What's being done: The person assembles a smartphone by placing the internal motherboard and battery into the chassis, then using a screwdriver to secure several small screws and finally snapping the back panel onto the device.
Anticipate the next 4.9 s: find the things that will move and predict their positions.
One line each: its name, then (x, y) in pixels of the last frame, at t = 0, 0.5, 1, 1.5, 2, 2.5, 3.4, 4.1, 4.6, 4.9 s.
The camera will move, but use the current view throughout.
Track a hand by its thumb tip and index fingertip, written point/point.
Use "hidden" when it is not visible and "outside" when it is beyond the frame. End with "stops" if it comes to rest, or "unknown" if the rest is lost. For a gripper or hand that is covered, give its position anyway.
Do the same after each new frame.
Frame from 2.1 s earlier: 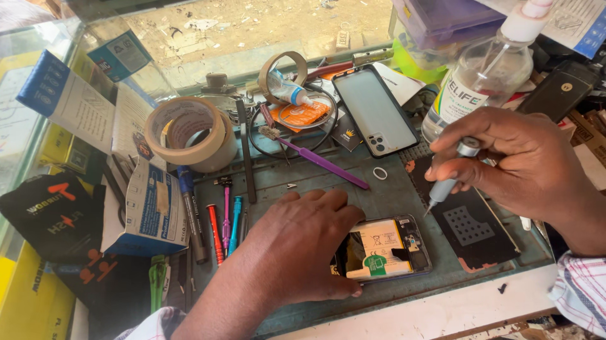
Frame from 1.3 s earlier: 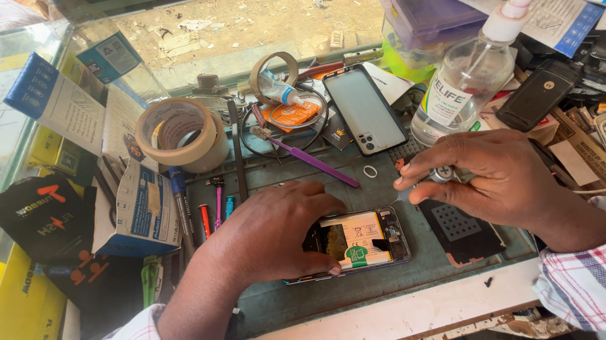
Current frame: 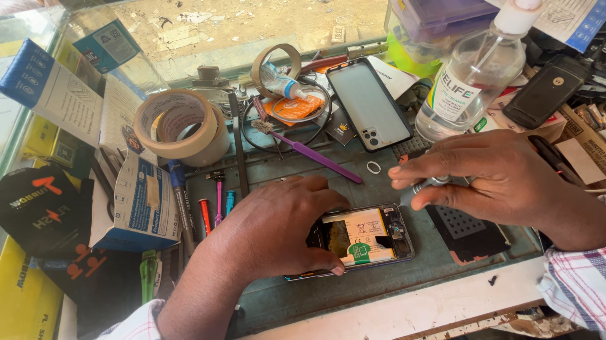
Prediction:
grey precision screwdriver: (422, 187) (417, 186) (411, 182) (414, 180) (414, 184) (412, 175) (411, 179) (411, 177) (413, 177) (436, 165)
right hand: (421, 205)/(397, 169) (416, 211)/(389, 166) (408, 212)/(381, 154) (416, 201)/(382, 152) (410, 214)/(378, 164) (413, 199)/(378, 145) (427, 199)/(387, 152) (407, 205)/(377, 142) (415, 203)/(384, 129) (435, 188)/(405, 142)

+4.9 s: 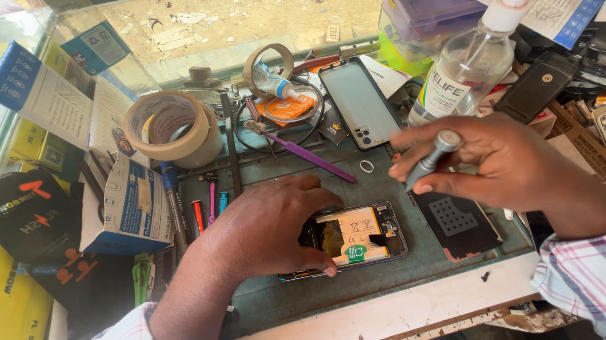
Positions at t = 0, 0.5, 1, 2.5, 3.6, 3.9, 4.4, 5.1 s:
grey precision screwdriver: (429, 162) (431, 147) (433, 138) (399, 176) (390, 179) (391, 176) (388, 173) (385, 180)
left hand: (332, 276)/(339, 207) (332, 275)/(342, 206) (331, 277)/(341, 206) (329, 286)/(342, 208) (326, 286)/(341, 209) stops
right hand: (428, 185)/(398, 140) (424, 163)/(421, 153) (424, 161)/(428, 147) (405, 185)/(388, 158) (380, 197)/(357, 145) (387, 194)/(362, 143) (382, 195)/(358, 144) (397, 199)/(361, 146)

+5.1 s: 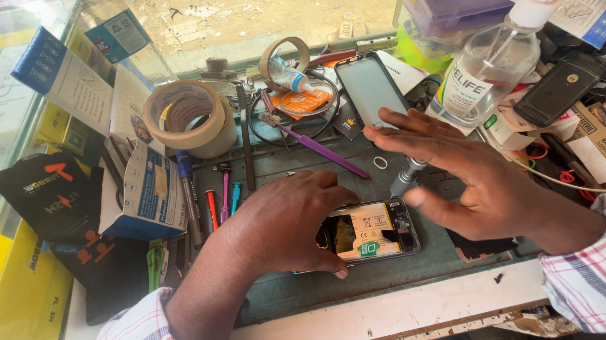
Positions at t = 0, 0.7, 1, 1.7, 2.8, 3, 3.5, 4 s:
grey precision screwdriver: (405, 178) (407, 177) (406, 173) (405, 168) (447, 135) stops
right hand: (416, 198)/(383, 142) (425, 186)/(380, 146) (407, 197)/(381, 141) (401, 196)/(385, 118) (438, 159)/(439, 137) (432, 163)/(446, 143) (445, 151)/(445, 137) (439, 150)/(436, 136)

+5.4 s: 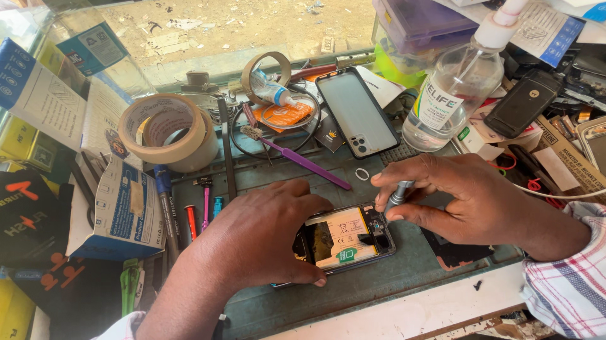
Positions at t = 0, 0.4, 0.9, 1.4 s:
grey precision screwdriver: (399, 194) (401, 193) (409, 198) (408, 208)
right hand: (397, 218)/(378, 176) (396, 224)/(380, 186) (390, 239)/(403, 191) (402, 232)/(378, 204)

